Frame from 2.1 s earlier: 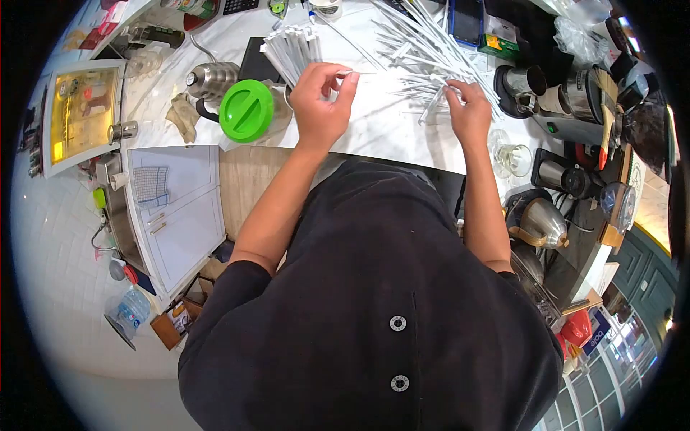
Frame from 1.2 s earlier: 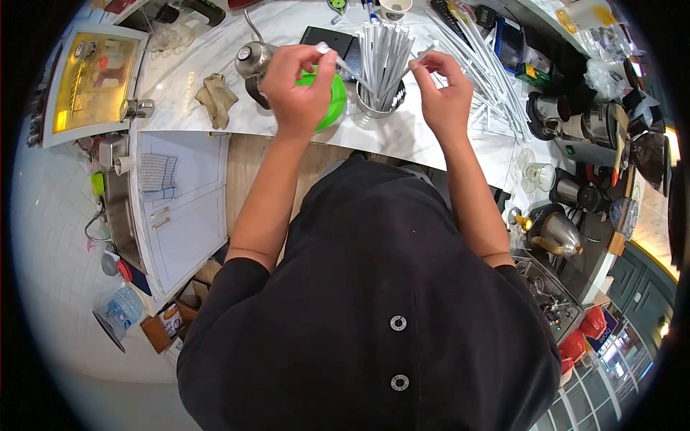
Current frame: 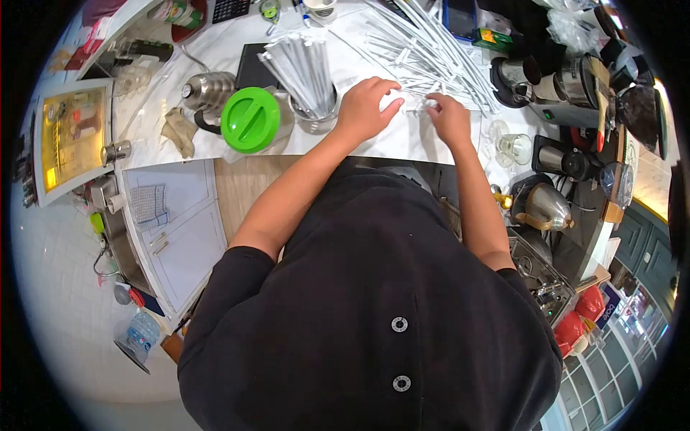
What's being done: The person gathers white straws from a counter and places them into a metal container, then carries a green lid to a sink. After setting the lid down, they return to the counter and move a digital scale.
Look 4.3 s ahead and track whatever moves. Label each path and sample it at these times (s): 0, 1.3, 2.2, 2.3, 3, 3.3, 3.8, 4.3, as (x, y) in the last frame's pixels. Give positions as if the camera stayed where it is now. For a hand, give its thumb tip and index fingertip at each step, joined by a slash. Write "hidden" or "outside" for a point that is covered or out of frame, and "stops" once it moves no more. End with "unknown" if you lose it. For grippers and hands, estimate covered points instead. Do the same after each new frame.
white wrapped straw: hidden (342, 83) (270, 95) (274, 90) hidden hidden hidden hidden
white wrapped straw: hidden (469, 81) (316, 90) (313, 87) hidden hidden hidden hidden
white wrapped straw: hidden hidden hidden hidden hidden hidden (412, 94) (352, 100)
left hand: (402, 103)/(399, 90) (310, 94)/(300, 91) (261, 81)/(255, 78) (265, 77)/(259, 73) (351, 115)/(346, 103) (402, 102)/(405, 88) (391, 99)/(389, 93) (370, 96)/(357, 92)
right hand: (428, 109)/(427, 98) (451, 71)/(454, 61) (316, 81)/(317, 68) (312, 78)/(313, 62) (427, 90)/(431, 83) (445, 110)/(437, 96) (436, 112)/(432, 107) (466, 73)/(466, 63)

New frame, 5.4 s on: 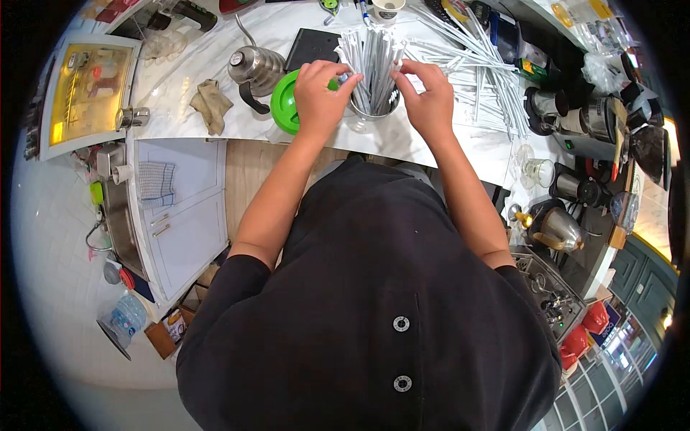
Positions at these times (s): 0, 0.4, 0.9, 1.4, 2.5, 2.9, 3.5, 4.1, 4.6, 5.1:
white wrapped straw: hidden hidden hidden (463, 98) (379, 88) (357, 83) (356, 76) hidden hidden hidden
white wrapped straw: hidden hidden hidden hidden (483, 75) (404, 83) (382, 86) hidden hidden hidden
left hand: (359, 79)/(347, 75) (367, 73)/(332, 50) (459, 124)/(460, 114) (451, 97)/(449, 90) (330, 72)/(314, 80) (341, 66)/(328, 67) (363, 62)/(355, 51) (378, 94)/(370, 80) (456, 114)/(460, 103) (455, 109)/(453, 102)
right hand: (393, 76)/(399, 66) (401, 78)/(409, 74) (486, 115)/(486, 107) (483, 115)/(476, 108) (496, 72)/(507, 69) (413, 76)/(421, 70) (384, 70)/(391, 68) (448, 102)/(456, 97) (471, 132)/(470, 125) (473, 132)/(472, 128)

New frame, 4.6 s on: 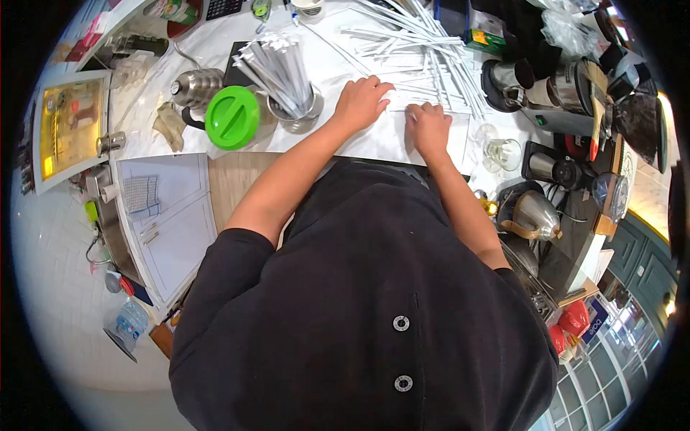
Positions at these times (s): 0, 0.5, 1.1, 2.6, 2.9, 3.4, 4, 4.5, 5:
perforated metal straw container: (295, 110) (295, 110) (295, 110) (295, 110) (295, 110) (293, 109) (348, 108) (355, 115) (354, 104)
white wrapped straw: hidden hidden (396, 93) (225, 105) (250, 100) hidden hidden hidden hidden
white wrapped straw: hidden hidden (413, 109) (291, 70) (295, 86) hidden hidden hidden hidden
left hand: (388, 102)/(392, 90) (392, 95)/(390, 89) (376, 99)/(373, 89) (217, 99)/(208, 98) (243, 82)/(236, 79) (237, 104)/(229, 96) (277, 146)/(270, 140) (207, 157)/(204, 153) (186, 148)/(190, 142)
right hand: (412, 118)/(411, 111) (415, 118)/(414, 113) (415, 111)/(414, 106) (296, 59)/(301, 32) (296, 77)/(302, 64) (296, 112)/(304, 97) (352, 126)/(358, 115) (348, 143)/(350, 126) (220, 165)/(227, 156)

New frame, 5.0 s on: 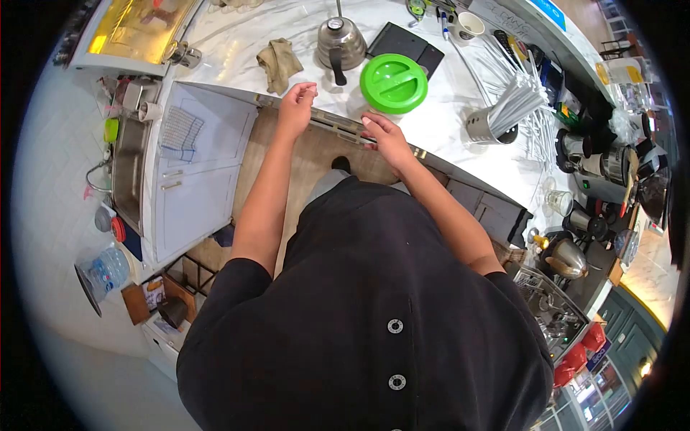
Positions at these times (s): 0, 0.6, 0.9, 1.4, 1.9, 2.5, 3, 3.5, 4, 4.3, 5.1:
clear pitcher with green lid: (392, 86) (393, 87) (394, 96) (405, 108) (374, 138) (242, 204) (178, 234) (146, 242) (125, 254) (119, 254) (122, 249)
left hand: (312, 88)/(315, 85) (306, 99)/(308, 97) (330, 102)/(332, 100) (373, 94)/(376, 93) (340, 124)/(345, 116) (219, 220)/(227, 200) (173, 255)/(177, 241) (146, 261)/(149, 252) (125, 268)/(127, 261) (119, 267)/(121, 259) (120, 262)/(121, 254)
right hand: (364, 121)/(361, 117) (357, 103)/(354, 108) (379, 121)/(372, 127) (416, 133)/(407, 152) (400, 154)/(399, 171) (256, 202)/(273, 209) (180, 229)/(195, 234) (145, 236)/(156, 239) (127, 250)/(136, 253) stops

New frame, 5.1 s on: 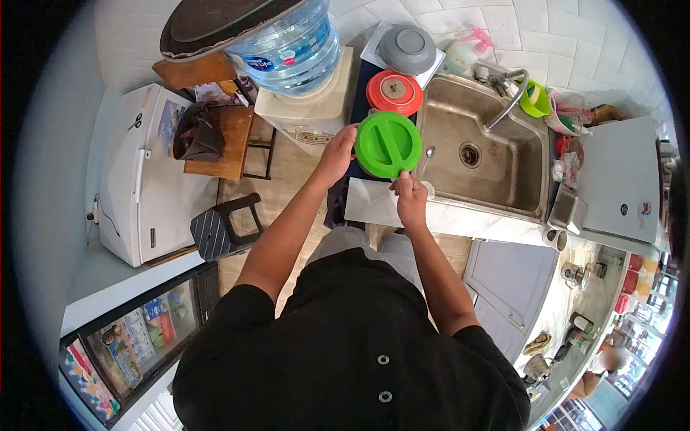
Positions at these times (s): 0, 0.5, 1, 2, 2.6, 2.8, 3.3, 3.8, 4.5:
left hand: (351, 129)/(364, 127) (345, 131)/(353, 127) (394, 233)/(394, 229) (508, 340)/(506, 338) (501, 368)/(499, 365) (499, 379)/(498, 377) (515, 377)/(515, 374) (525, 385)/(524, 380) (520, 385)/(523, 378)
right hand: (403, 171)/(393, 189) (403, 171)/(395, 184) (463, 252)/(453, 250) (507, 365)/(502, 360) (490, 400)/(488, 396) (488, 405)/(485, 402) (519, 387)/(530, 389) (518, 385)/(535, 385) (511, 388)/(523, 392)

